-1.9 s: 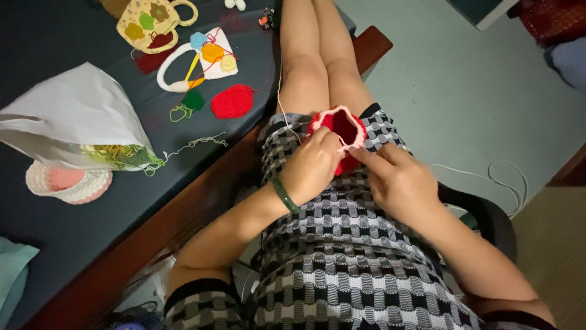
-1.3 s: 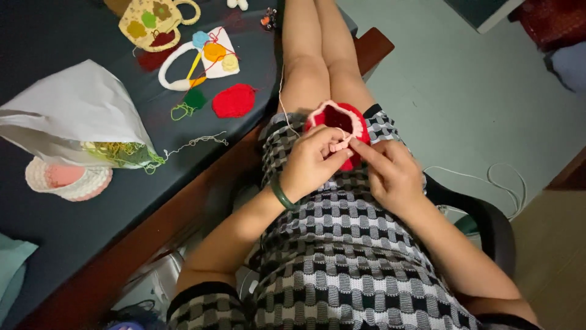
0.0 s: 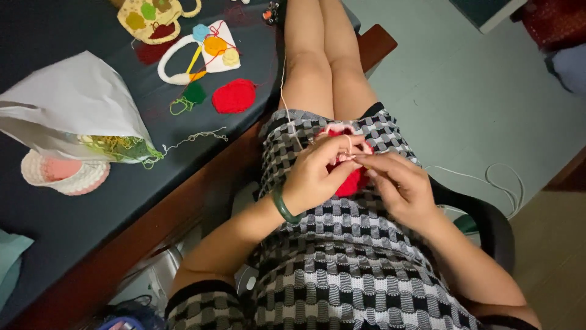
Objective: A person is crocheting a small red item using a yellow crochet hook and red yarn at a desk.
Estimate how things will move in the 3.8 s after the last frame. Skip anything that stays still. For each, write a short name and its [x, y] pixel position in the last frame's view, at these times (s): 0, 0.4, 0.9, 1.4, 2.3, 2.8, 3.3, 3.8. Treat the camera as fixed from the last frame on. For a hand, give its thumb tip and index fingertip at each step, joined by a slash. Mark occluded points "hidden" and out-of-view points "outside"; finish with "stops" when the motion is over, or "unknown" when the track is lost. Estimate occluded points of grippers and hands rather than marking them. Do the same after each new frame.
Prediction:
red crocheted pouch with pink rim: [345, 161] [346, 166] [348, 167] [351, 165] [325, 158] [333, 137] [331, 139] [340, 152]
yellow crochet hook: [366, 157] [365, 161] [364, 166] [380, 176] [370, 142] [368, 136] [372, 136] [386, 140]
left hand: [360, 159]/[361, 143] [351, 165]/[359, 142] [349, 168]/[365, 143] [349, 178]/[372, 155] [323, 132]/[328, 136] [323, 133]/[324, 137] [328, 134]/[326, 139] [339, 143]/[338, 147]
right hand: [368, 170]/[358, 159] [380, 172]/[368, 166] [390, 171]/[374, 166] [392, 180]/[380, 177] [356, 159]/[342, 129] [334, 159]/[347, 143] [341, 147]/[349, 138] [391, 166]/[373, 103]

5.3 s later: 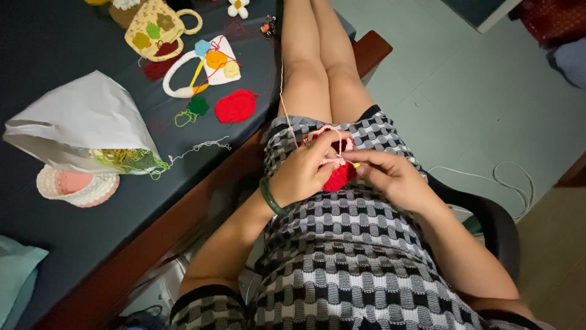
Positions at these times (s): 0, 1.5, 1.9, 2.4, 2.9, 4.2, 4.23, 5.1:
red crocheted pouch with pink rim: [335, 160] [334, 158] [330, 160] [330, 162] [329, 149] [329, 146] [328, 146] [334, 178]
left hand: [337, 164]/[349, 133] [337, 164]/[341, 145] [333, 165]/[340, 146] [336, 168]/[343, 150] [341, 161]/[343, 146] [347, 159]/[342, 132] [347, 159]/[341, 134] [336, 181]/[351, 162]
right hand: [361, 170]/[346, 158] [361, 166]/[347, 153] [360, 168]/[347, 156] [372, 173]/[349, 163] [361, 169]/[351, 164] [353, 164]/[350, 156] [353, 164]/[351, 155] [372, 176]/[364, 171]

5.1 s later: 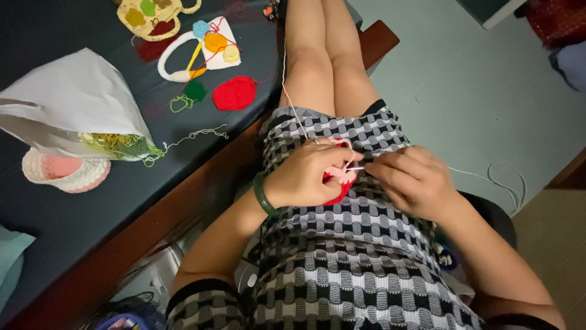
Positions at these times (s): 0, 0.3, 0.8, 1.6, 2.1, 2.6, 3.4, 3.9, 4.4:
red crocheted pouch with pink rim: [339, 174] [341, 172] [340, 169] [334, 162] [337, 149] [339, 157] [337, 175] [335, 187] [337, 186]
yellow crochet hook: [361, 169] [372, 176] [365, 168] hidden hidden hidden hidden [368, 174] [390, 176]
left hand: [341, 177]/[358, 159] [338, 185]/[361, 167] [350, 171]/[358, 152] [340, 177]/[336, 171] [358, 161]/[346, 146] [347, 169]/[349, 165] [345, 171]/[348, 159] [342, 182]/[364, 165] [347, 182]/[372, 166]
right hand: [378, 174]/[370, 169] [381, 178]/[370, 175] [366, 171]/[353, 162] [382, 179]/[360, 173] [364, 165]/[357, 150] [377, 176]/[359, 163] [372, 172]/[363, 164] [388, 180]/[376, 174] [383, 180]/[375, 171]

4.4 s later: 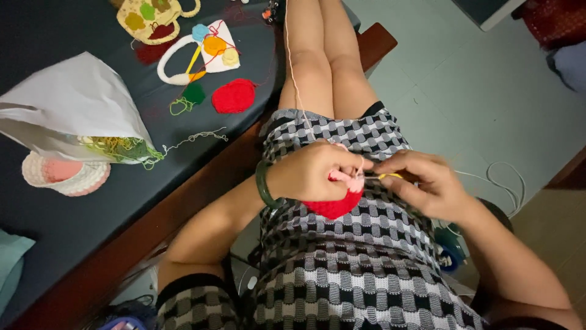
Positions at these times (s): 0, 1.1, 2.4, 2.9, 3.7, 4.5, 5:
red crocheted pouch with pink rim: [336, 187] [338, 171] [341, 162] [340, 145] [334, 183] [345, 171] [342, 168]
yellow crochet hook: [388, 176] hidden hidden [359, 160] [362, 170] [374, 169] hidden
left hand: [346, 182]/[370, 167] [342, 174]/[362, 161] [347, 167]/[350, 159] [352, 158]/[353, 128] [341, 180]/[358, 165] [352, 174]/[365, 153] [346, 174]/[360, 161]
right hand: [382, 181]/[373, 172] [383, 181]/[361, 173] [373, 171]/[357, 159] [359, 165]/[358, 154] [382, 176]/[372, 172] [377, 174]/[363, 163] [385, 182]/[365, 171]

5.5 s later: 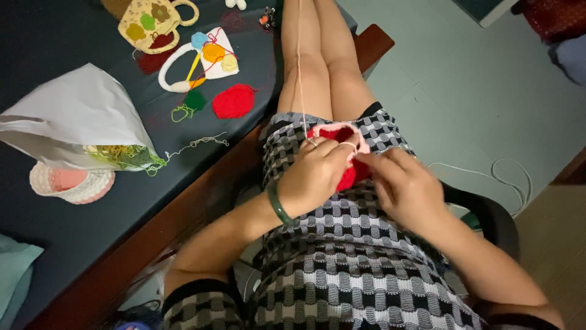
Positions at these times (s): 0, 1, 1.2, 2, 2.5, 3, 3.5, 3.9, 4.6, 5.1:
red crocheted pouch with pink rim: [342, 154] [344, 162] [328, 139] [341, 183] [345, 183] [345, 180] [344, 176] [348, 168] [346, 161] [336, 146]
yellow crochet hook: hidden hidden [363, 161] [365, 175] [367, 184] [371, 179] hidden hidden [381, 161] [366, 162]
left hand: [349, 159]/[357, 146] [348, 160]/[354, 153] [352, 158]/[358, 143] [346, 188]/[364, 159] [336, 198]/[364, 176] [352, 184]/[370, 163] [347, 179]/[364, 162] [353, 172]/[364, 154] [349, 160]/[353, 139] [358, 158]/[360, 150]
right hand: [378, 173]/[361, 158] [381, 169]/[361, 155] [368, 164]/[361, 151] [380, 181]/[374, 175] [386, 190]/[378, 184] [373, 184]/[363, 173] [384, 186]/[368, 178] [383, 183]/[370, 174] [383, 169]/[367, 159] [369, 167]/[359, 153]

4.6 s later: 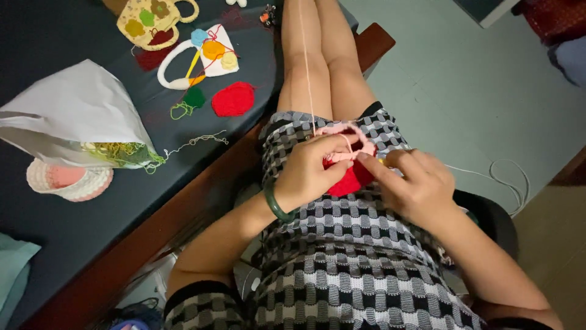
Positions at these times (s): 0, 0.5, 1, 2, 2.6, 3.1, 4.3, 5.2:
red crocheted pouch with pink rim: [348, 160] [338, 145] [347, 178] [346, 182] [345, 174] [339, 173] [344, 164] [343, 169]
yellow crochet hook: [383, 161] [368, 162] [368, 169] [378, 185] [374, 176] hidden hidden hidden
left hand: [351, 160]/[355, 138] [360, 158]/[362, 150] [354, 180]/[365, 158] [339, 195]/[370, 177] [349, 183]/[357, 164] [341, 178]/[339, 177] [346, 168]/[350, 166] [344, 174]/[357, 157]
right hand: [384, 169]/[368, 159] [370, 167]/[361, 153] [375, 177]/[376, 170] [391, 187]/[385, 186] [376, 181]/[362, 171] [386, 184]/[365, 176] [373, 177]/[359, 164] [368, 176]/[361, 164]

